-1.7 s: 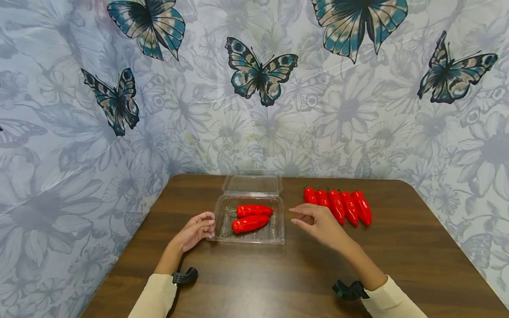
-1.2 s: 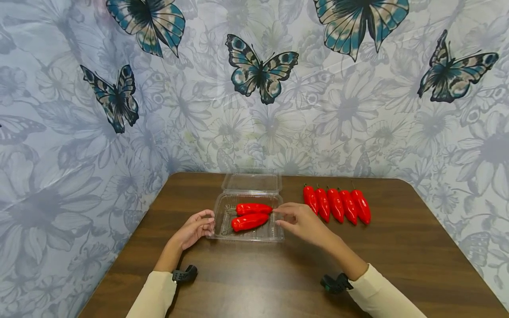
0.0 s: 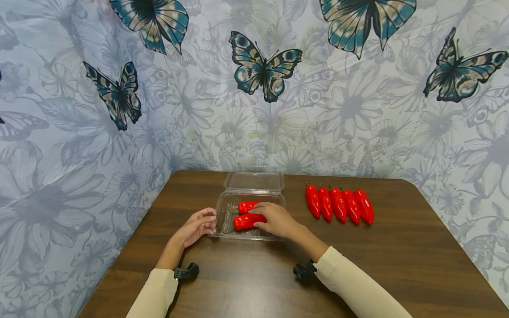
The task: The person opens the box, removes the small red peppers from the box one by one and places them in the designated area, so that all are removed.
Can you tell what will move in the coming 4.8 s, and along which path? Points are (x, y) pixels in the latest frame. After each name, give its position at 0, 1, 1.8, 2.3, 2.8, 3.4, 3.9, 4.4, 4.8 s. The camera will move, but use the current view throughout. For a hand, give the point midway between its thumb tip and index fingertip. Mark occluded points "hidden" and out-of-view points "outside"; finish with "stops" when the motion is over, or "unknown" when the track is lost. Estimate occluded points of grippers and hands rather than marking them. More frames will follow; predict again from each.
small red pepper: (251, 221) (251, 226) (250, 222) (252, 219) (254, 215) (257, 212) (261, 205) (269, 198) (279, 191)
right hand: (251, 221) (249, 225) (248, 224) (250, 222) (253, 219) (256, 215) (259, 210) (268, 201) (278, 194)

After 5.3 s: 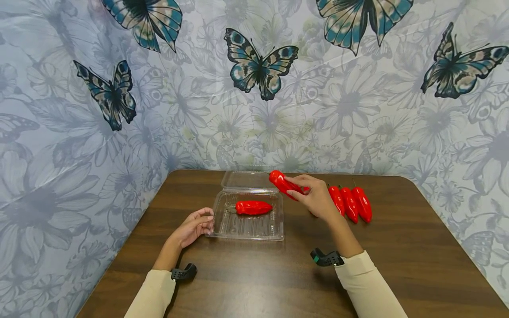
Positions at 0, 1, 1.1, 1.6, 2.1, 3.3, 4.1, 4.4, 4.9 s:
small red pepper: (285, 185) (307, 178) (309, 178) (320, 176) (328, 174) (360, 182) (372, 190) (377, 193) (378, 197)
right hand: (287, 186) (309, 180) (311, 179) (323, 177) (331, 175) (362, 181) (375, 186) (379, 187) (380, 193)

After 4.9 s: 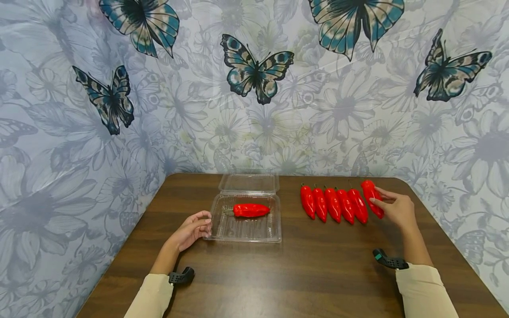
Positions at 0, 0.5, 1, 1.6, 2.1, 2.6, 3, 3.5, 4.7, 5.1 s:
small red pepper: (373, 198) (373, 202) (373, 205) stops
right hand: (375, 194) (375, 198) (374, 201) (375, 202) (377, 202) (378, 202) (383, 198) (384, 187) (343, 184) (324, 191)

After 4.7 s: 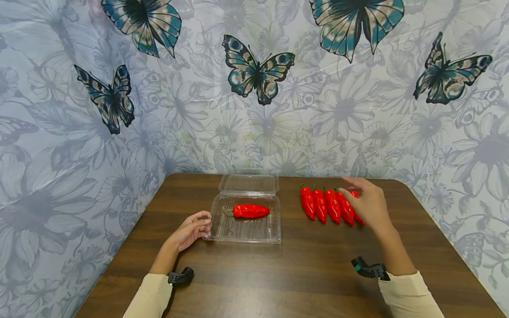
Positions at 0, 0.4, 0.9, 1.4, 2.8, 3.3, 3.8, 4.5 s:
right hand: (342, 185) (324, 192) (299, 205) (280, 213) (247, 212) (245, 214) (243, 216) (243, 219)

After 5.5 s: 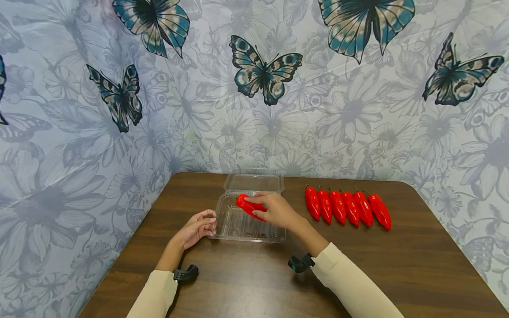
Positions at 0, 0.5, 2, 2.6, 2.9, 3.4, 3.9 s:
small red pepper: (252, 208) (255, 206) (286, 202) (299, 198) (304, 196) (312, 192) (323, 188)
right hand: (249, 207) (253, 206) (284, 201) (296, 196) (301, 193) (310, 189) (322, 185)

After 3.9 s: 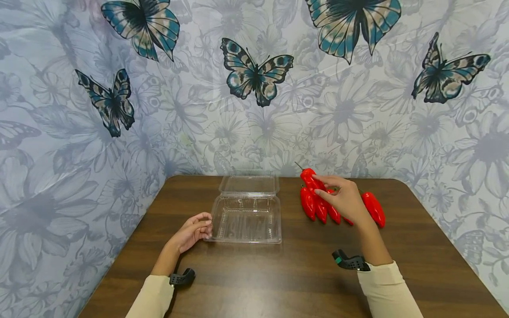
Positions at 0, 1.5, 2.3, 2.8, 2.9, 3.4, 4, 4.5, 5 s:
small red pepper: (317, 187) (349, 182) (362, 183) (364, 183) (366, 183) (381, 183) (393, 189) (395, 197) (393, 203)
right hand: (315, 185) (350, 178) (364, 179) (367, 178) (369, 178) (385, 178) (396, 184) (398, 192) (394, 198)

